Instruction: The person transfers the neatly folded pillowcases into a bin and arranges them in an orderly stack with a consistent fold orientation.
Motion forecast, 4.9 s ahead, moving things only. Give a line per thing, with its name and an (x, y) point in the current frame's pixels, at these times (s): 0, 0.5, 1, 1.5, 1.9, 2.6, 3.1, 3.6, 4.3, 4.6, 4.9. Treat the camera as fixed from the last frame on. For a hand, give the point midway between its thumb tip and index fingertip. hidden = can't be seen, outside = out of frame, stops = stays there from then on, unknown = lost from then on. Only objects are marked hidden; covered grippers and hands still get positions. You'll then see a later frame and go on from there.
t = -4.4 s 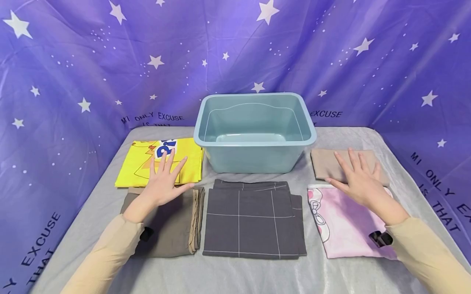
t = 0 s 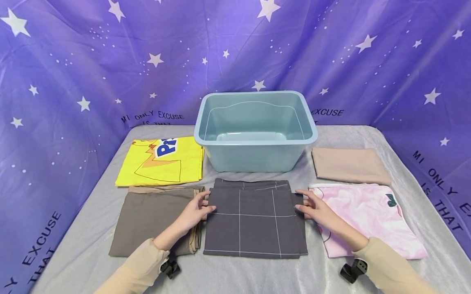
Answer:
dark gray grid-patterned pillowcase: (255, 218) (255, 218) (255, 218) (256, 218) (256, 218) (257, 217) (258, 215) (259, 212) (261, 206) (261, 204) (261, 202)
left hand: (215, 201) (215, 202) (216, 202) (217, 203) (218, 203) (219, 201) (219, 199) (218, 195) (216, 189) (214, 187) (213, 185)
right hand: (301, 199) (295, 201) (293, 200) (290, 202) (290, 203) (291, 201) (294, 199) (298, 194) (303, 188) (306, 185) (307, 184)

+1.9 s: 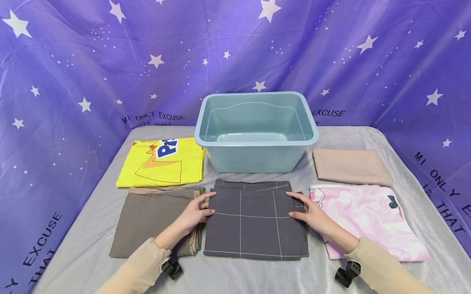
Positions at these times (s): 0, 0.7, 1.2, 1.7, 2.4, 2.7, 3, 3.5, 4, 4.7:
dark gray grid-patterned pillowcase: (256, 219) (257, 218) (259, 216) (260, 213) (261, 208) (262, 205) (262, 203) (262, 197) (263, 190) (264, 175)
left hand: (219, 204) (220, 202) (220, 200) (218, 196) (216, 190) (215, 188) (214, 186) (210, 181) (210, 172) (212, 158)
right hand: (291, 204) (292, 203) (295, 200) (299, 196) (304, 189) (306, 187) (308, 185) (311, 179) (313, 172) (314, 158)

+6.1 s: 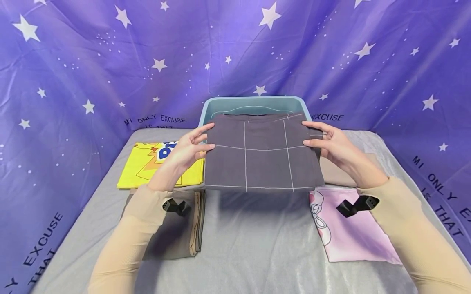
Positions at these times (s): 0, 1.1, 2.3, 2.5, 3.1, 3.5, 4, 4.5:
dark gray grid-patterned pillowcase: (263, 152) (263, 136) (261, 123) (261, 122) (259, 119) (258, 118) (258, 118) (259, 121)
left hand: (216, 134) (218, 118) (219, 106) (219, 105) (219, 104) (219, 104) (219, 106) (221, 109)
right hand: (307, 133) (302, 114) (297, 101) (297, 100) (295, 98) (294, 97) (293, 99) (293, 102)

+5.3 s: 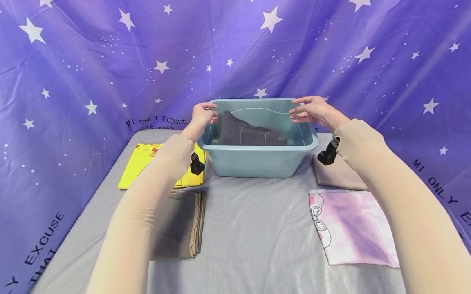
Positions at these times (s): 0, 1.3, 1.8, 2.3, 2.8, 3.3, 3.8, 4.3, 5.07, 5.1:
left hand: (219, 111) (231, 115) (238, 122) (249, 134) (263, 146) (274, 158) (281, 169) (289, 180) (299, 191) (299, 191)
right hand: (297, 106) (298, 117) (309, 124) (322, 135) (338, 145) (352, 157) (368, 169) (384, 180) (403, 195) (403, 196)

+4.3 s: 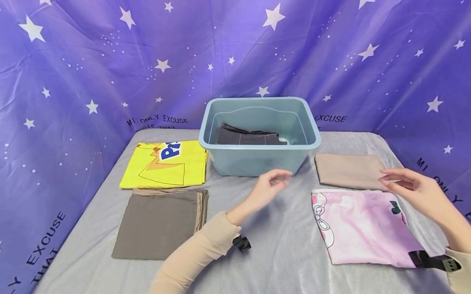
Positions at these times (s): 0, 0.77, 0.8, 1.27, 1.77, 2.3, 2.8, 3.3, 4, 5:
left hand: (293, 180) (302, 191) (302, 191) (310, 198) (315, 205) (320, 207) (324, 210) (326, 211) (330, 215) (331, 219)
right hand: (388, 180) (407, 195) (408, 195) (411, 201) (413, 205) (410, 206) (408, 205) (410, 211) (407, 210) (400, 213)

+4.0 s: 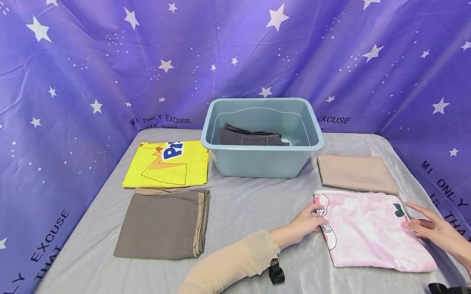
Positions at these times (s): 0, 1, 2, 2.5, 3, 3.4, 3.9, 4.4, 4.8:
pink cartoon-print pillowcase: (370, 229) (370, 229) (369, 229) (370, 229) (371, 228) (370, 227) (370, 222) (371, 218) (373, 215)
left hand: (332, 217) (333, 221) (332, 223) (332, 222) (333, 221) (331, 219) (331, 214) (333, 209) (335, 204)
right hand: (411, 213) (404, 216) (401, 216) (403, 215) (406, 212) (406, 211) (408, 207) (414, 204) (419, 201)

